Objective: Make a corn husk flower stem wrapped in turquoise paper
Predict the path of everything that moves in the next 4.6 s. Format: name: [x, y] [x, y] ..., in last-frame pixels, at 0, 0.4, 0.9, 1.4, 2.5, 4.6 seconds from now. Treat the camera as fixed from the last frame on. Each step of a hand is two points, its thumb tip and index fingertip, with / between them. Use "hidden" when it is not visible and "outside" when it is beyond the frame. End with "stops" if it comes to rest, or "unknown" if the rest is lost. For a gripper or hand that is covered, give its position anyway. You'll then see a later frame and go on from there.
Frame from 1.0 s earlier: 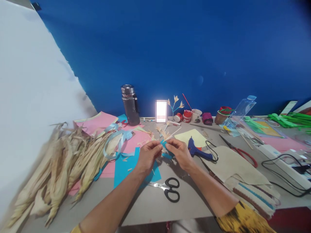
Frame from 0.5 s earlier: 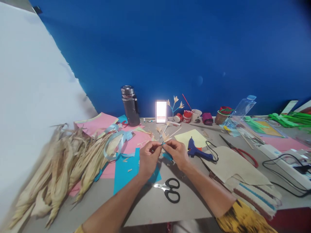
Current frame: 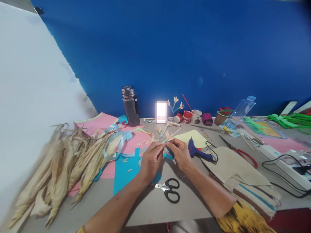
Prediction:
turquoise paper strip: [168, 155] [167, 154] [166, 154] [167, 152] [159, 161] [169, 163]
corn husk flower on a wire stem: [167, 138] [165, 141] [163, 140] [154, 137] [152, 141] [163, 136]
left hand: [166, 150]/[168, 146] [164, 147]/[163, 148] [165, 148]/[162, 146] [157, 142]/[155, 143] [162, 149]/[157, 150] [174, 146]/[171, 147]
right hand: [167, 143]/[167, 147] [166, 147]/[167, 151] [165, 146]/[163, 150] [165, 145]/[165, 146] [197, 154]/[196, 149] [190, 155]/[192, 159]

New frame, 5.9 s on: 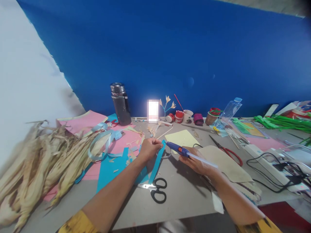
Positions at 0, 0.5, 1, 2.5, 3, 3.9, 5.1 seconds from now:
turquoise paper strip: [157, 163] [161, 161] [167, 159] [175, 160] [175, 157] [172, 161] [170, 164]
corn husk flower on a wire stem: [153, 134] [149, 134] [156, 135] [168, 132] [169, 132] [171, 133] [168, 135]
blue hot glue gun: [180, 150] [185, 156] [200, 161] stops
left hand: [163, 146]/[161, 146] [165, 142]/[159, 143] [165, 141]/[162, 141] [167, 143]/[164, 143] [168, 143]/[164, 138] [163, 147]/[169, 145] [165, 142]/[163, 146]
right hand: [180, 155]/[182, 160] [194, 162]/[191, 156] [166, 140]/[167, 142] [168, 139]/[167, 140] [168, 138]/[167, 139] [168, 138]/[169, 140] [166, 141]/[165, 144]

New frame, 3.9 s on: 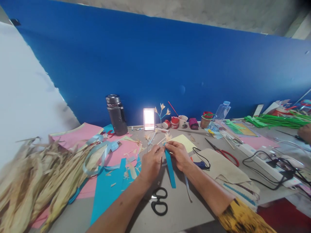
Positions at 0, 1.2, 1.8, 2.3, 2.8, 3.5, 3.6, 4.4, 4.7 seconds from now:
turquoise paper strip: [171, 168] [169, 171] [171, 171] [175, 166] [175, 165] [171, 159] [172, 161] [161, 143] [159, 144]
corn husk flower on a wire stem: [168, 139] [165, 142] [166, 143] [168, 144] [165, 144] [162, 142] [160, 142] [151, 140] [149, 140]
left hand: [161, 154]/[167, 151] [162, 149]/[161, 154] [163, 150]/[161, 155] [165, 149]/[163, 152] [166, 150]/[163, 153] [163, 149]/[161, 151] [162, 149]/[160, 149] [157, 145]/[154, 145] [156, 145]/[152, 146]
right hand: [165, 145]/[166, 147] [163, 149]/[163, 151] [163, 147]/[163, 148] [164, 147]/[165, 148] [164, 149]/[165, 150] [164, 147]/[163, 149] [163, 149]/[163, 152] [165, 149]/[166, 143] [158, 151]/[159, 152]

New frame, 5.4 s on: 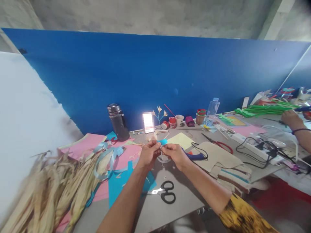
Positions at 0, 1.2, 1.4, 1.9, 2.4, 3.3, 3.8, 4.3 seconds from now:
turquoise paper strip: [164, 142] [167, 143] [168, 144] [161, 145] [166, 150] [175, 161] [172, 162] [176, 164]
corn husk flower on a wire stem: [154, 142] [154, 143] [156, 140] [162, 139] [167, 138] [168, 139] stops
left hand: [162, 144]/[158, 146] [165, 145]/[162, 148] [162, 144]/[159, 147] [160, 145]/[160, 147] [167, 147]/[166, 147] [167, 146]/[167, 147] [167, 145]/[166, 148] [170, 148]/[168, 153]
right hand: [161, 148]/[163, 154] [162, 148]/[164, 152] [160, 149]/[162, 156] [163, 143]/[164, 146] [166, 141]/[170, 146] [167, 141]/[169, 145] [167, 143]/[167, 145] [168, 145]/[170, 147]

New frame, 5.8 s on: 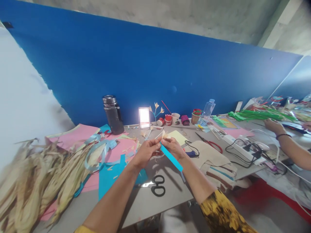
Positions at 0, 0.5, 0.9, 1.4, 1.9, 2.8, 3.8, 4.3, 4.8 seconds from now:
turquoise paper strip: [172, 158] [163, 139] [170, 156] [157, 148] [165, 150] [165, 158] [165, 154] [160, 154] [163, 155]

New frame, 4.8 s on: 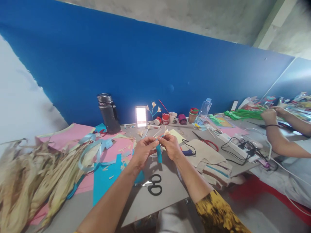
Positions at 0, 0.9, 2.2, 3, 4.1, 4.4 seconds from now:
turquoise paper strip: [159, 153] [153, 152] hidden [155, 152] [153, 151] [157, 151]

